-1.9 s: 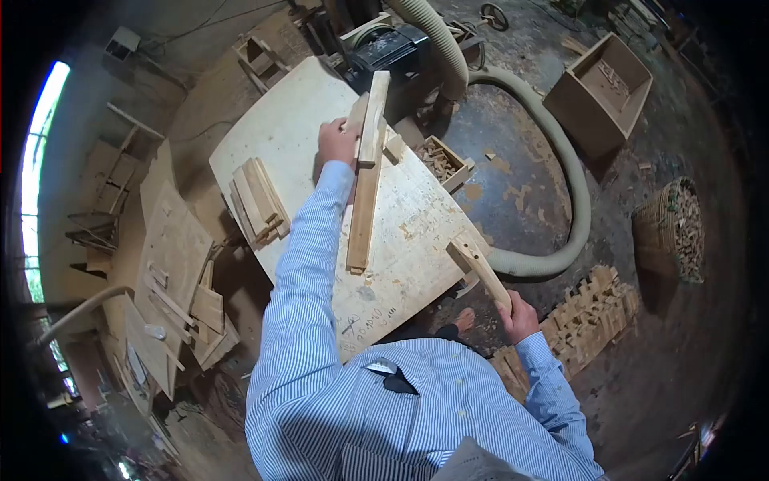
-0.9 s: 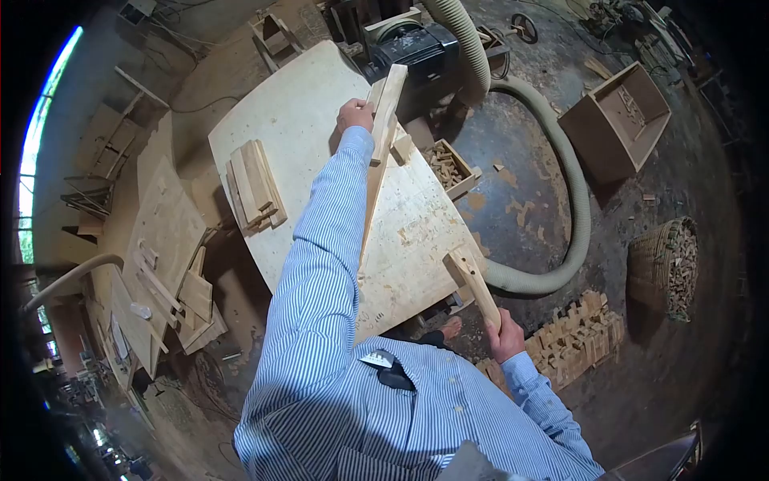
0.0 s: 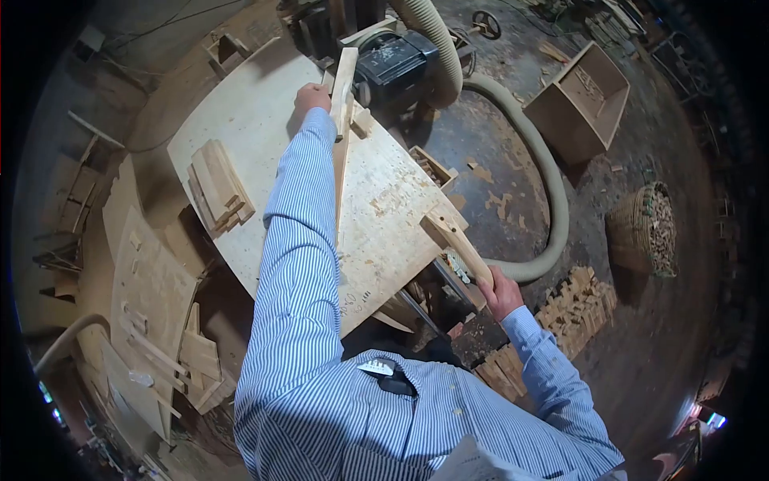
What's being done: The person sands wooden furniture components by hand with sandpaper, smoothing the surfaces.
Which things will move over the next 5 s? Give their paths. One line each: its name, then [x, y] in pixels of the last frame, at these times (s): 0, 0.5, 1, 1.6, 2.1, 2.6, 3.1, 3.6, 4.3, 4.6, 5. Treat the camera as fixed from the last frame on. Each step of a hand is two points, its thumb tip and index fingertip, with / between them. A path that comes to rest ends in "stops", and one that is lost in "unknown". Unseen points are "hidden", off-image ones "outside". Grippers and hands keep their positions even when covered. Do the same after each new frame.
sliding plywood table with wooden handle and fence: [340, 192] [331, 194] [324, 201] [325, 202] [311, 195] [311, 195] [311, 195] [311, 195] [348, 195] stops
short pale wood piece: [328, 81] [330, 85] [329, 87] [366, 87] [428, 134] [381, 96] [364, 118] [361, 110] stops
left hand: [328, 86]/[324, 89] [327, 91]/[323, 94] [327, 91]/[322, 88] [363, 99]/[364, 92] [408, 131]/[422, 111] [329, 115]/[327, 90] [360, 136]/[341, 110] [365, 136]/[352, 110] stops
right hand: [481, 279]/[485, 270] [483, 280]/[487, 272] [494, 282]/[499, 273] [523, 268]/[528, 254] [454, 127]/[434, 139] [381, 92]/[387, 84] [362, 105]/[365, 103] [361, 105]/[371, 97] [500, 296]/[511, 273] [494, 292]/[504, 270] [488, 288]/[498, 268]

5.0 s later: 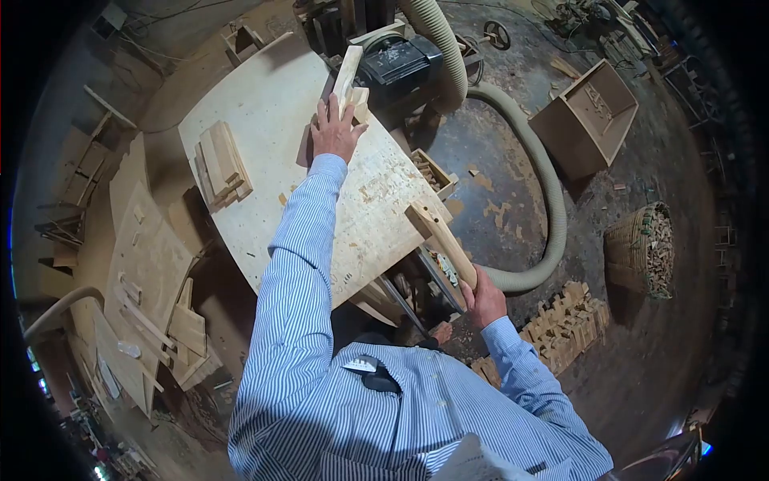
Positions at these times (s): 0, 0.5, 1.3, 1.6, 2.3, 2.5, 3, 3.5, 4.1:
sliding plywood table with wooden handle and fence: [342, 180] [345, 177] [312, 175] [311, 177] [303, 188] [305, 191] [309, 193] [316, 189] [322, 183]
pale wooden slat: [213, 165] [213, 165] [213, 165] [213, 165] [215, 153] [219, 163] [215, 166] [317, 103] [333, 106]
left hand: [365, 127]/[351, 104] [364, 125]/[349, 103] [368, 126]/[351, 104] [374, 124]/[355, 99] [239, 159]/[214, 152] [232, 176]/[211, 174] [206, 184]/[213, 181] [308, 134]/[314, 133] [323, 116]/[315, 113]

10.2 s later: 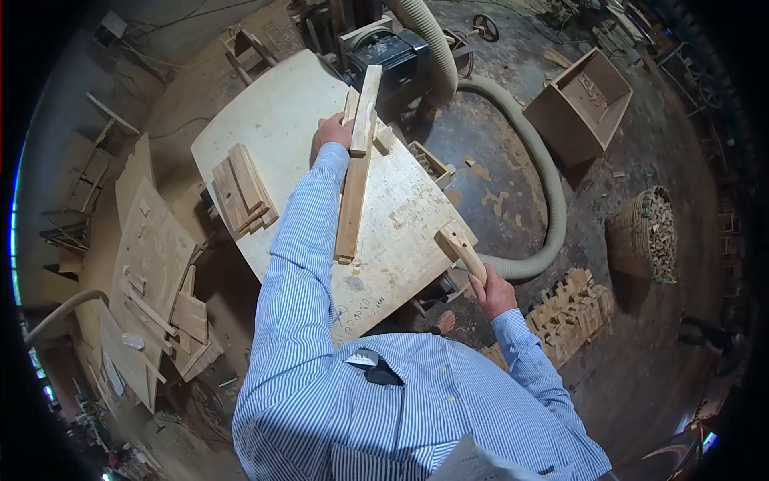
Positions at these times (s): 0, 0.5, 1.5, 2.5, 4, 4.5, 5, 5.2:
sliding plywood table with wooden handle and fence: [346, 195] [338, 199] [344, 192] [354, 190] [353, 185] [354, 183] [359, 183] [361, 184]
pale wooden slat: [350, 107] [345, 105] [354, 103] [349, 99] [355, 102] [355, 96] stops
left hand: [352, 121]/[342, 114] [337, 122]/[330, 115] [351, 114]/[346, 116] [347, 105]/[342, 107] [353, 110]/[351, 112] [352, 103]/[350, 105] stops

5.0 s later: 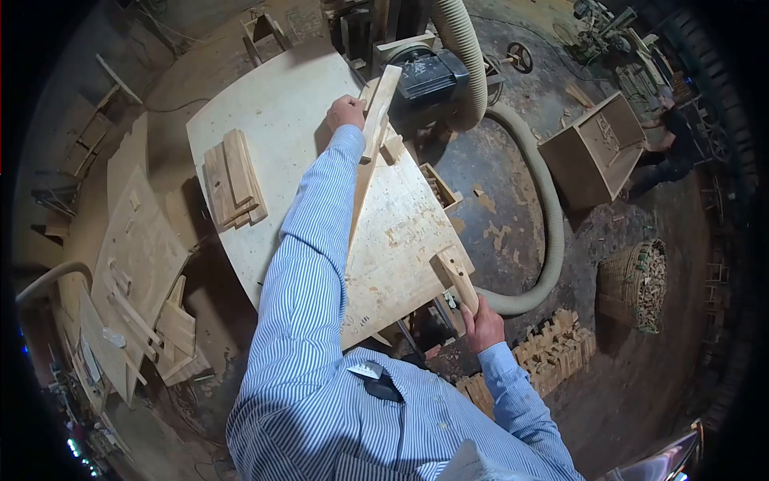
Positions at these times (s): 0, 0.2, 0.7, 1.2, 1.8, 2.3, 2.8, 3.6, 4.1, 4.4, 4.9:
sliding plywood table with wooden handle and fence: [358, 192] [360, 193] [354, 196] [341, 197] [340, 199] [340, 199] [340, 199] [312, 205] [325, 199] [334, 198] [340, 201]
pale wooden slat: [367, 94] [363, 99] [365, 100] [362, 103] [399, 141] [510, 211] [608, 180] hidden hidden hidden hidden
brown wooden slat: [238, 168] [238, 168] [238, 168] [238, 168] [238, 168] [238, 168] [238, 168] [225, 172] [314, 131] [359, 121] [359, 122]
left hand: [364, 101]/[359, 105] [364, 100]/[359, 104] [364, 106]/[359, 106] [359, 103]/[355, 101] [388, 145]/[392, 143] [434, 239]/[435, 218] [350, 229]/[349, 222] [240, 179]/[226, 181] [309, 143]/[296, 139] [358, 125]/[346, 121] [360, 128]/[354, 119]
right hand: [465, 308]/[474, 298] [465, 306]/[475, 298] [466, 308]/[476, 298] [470, 312]/[480, 301] [483, 280]/[501, 255] [522, 218]/[516, 212] [600, 192]/[594, 198] [460, 301]/[477, 270] [460, 298]/[478, 269] [466, 295]/[479, 269] [467, 295]/[477, 271]

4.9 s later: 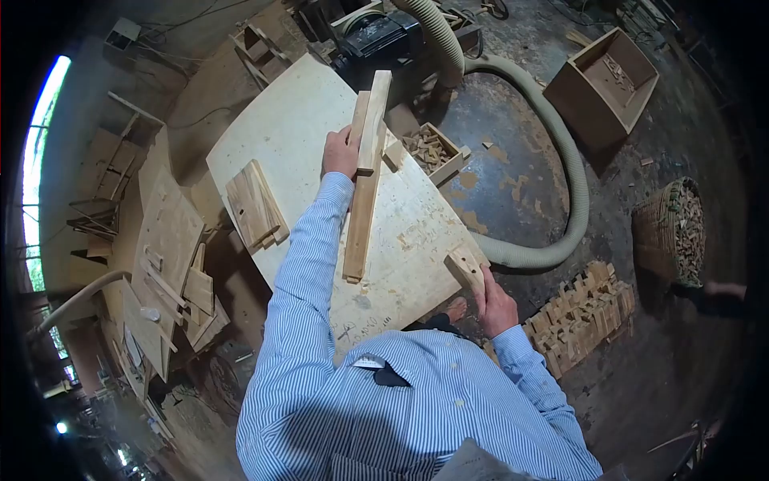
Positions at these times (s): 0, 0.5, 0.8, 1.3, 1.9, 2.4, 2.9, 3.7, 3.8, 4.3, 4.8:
brown wooden slat: [358, 121] [355, 112] [352, 106] [348, 107] [351, 122] [355, 111] [356, 103] [348, 96] [348, 95] [348, 108] [356, 120]
left hand: [358, 135]/[350, 126] [357, 132]/[349, 118] [353, 131]/[345, 117] [354, 130]/[346, 120] [351, 144]/[346, 132] [357, 131]/[350, 127] [354, 124]/[347, 122] [351, 119]/[346, 121] [350, 119]/[345, 119] [352, 128]/[343, 118] [354, 137]/[349, 135]

